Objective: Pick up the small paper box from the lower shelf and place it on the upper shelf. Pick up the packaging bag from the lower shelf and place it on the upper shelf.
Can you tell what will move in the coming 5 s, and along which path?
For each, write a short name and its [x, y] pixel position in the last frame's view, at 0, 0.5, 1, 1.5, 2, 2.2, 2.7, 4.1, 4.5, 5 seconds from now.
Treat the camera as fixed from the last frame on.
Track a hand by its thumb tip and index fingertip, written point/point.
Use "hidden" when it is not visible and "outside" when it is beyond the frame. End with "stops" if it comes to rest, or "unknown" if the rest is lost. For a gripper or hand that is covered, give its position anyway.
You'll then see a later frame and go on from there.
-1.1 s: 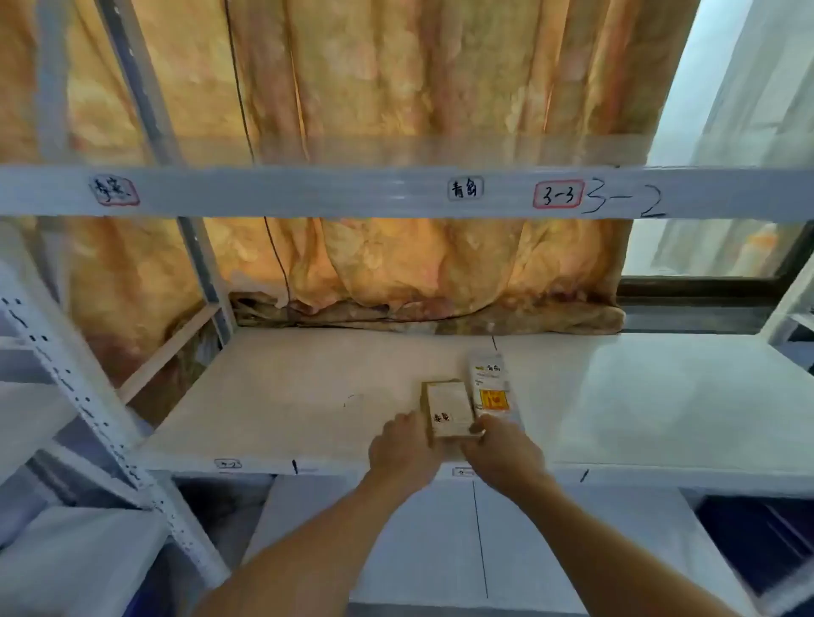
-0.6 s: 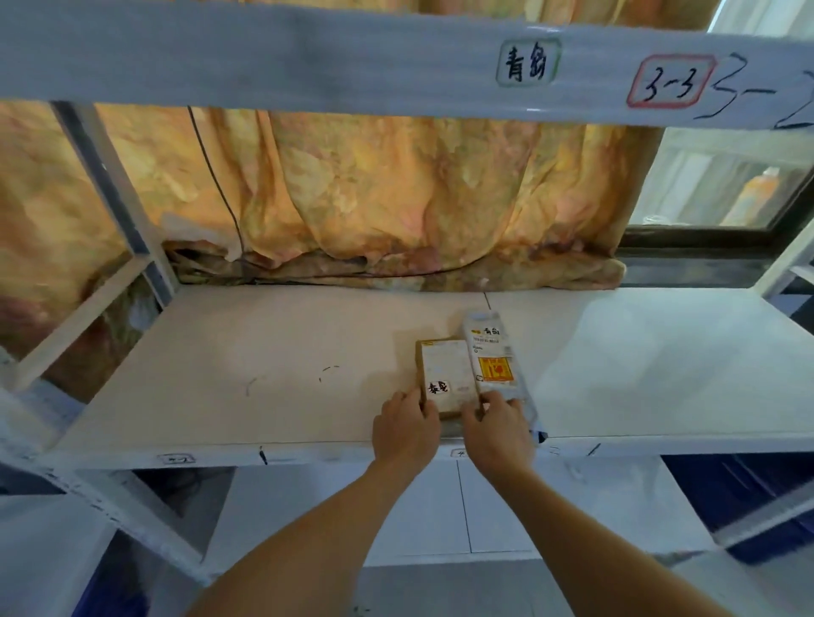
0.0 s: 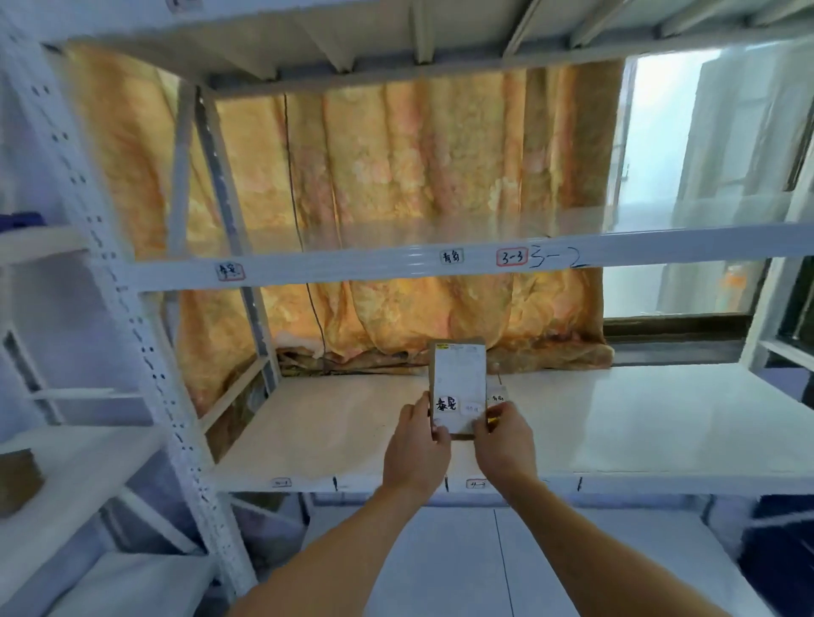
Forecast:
small brown paper box with white label: [458, 388] [442, 341] [273, 189] [252, 238] [245, 236] stops
gray packaging bag with yellow sticker: [496, 407] [496, 407] [496, 407] [496, 407] [496, 407] [496, 407] [496, 407] [649, 322] [670, 255] [565, 189]
left hand: [440, 421]/[440, 396] [444, 412]/[413, 362] [248, 224]/[219, 195] [217, 227]/[212, 220] [315, 286]/[308, 276] [417, 351]/[408, 348] [482, 430]/[481, 437] [627, 383]/[623, 365] [639, 329]/[629, 306] [545, 232]/[521, 192]
right hand: [482, 415]/[484, 416] [473, 378]/[480, 376] [266, 211]/[280, 193] [239, 240]/[251, 214] [348, 277]/[353, 257] [460, 350]/[468, 335] [536, 447]/[542, 449] [675, 382]/[707, 369] [704, 345]/[763, 315] [615, 217]/[611, 196]

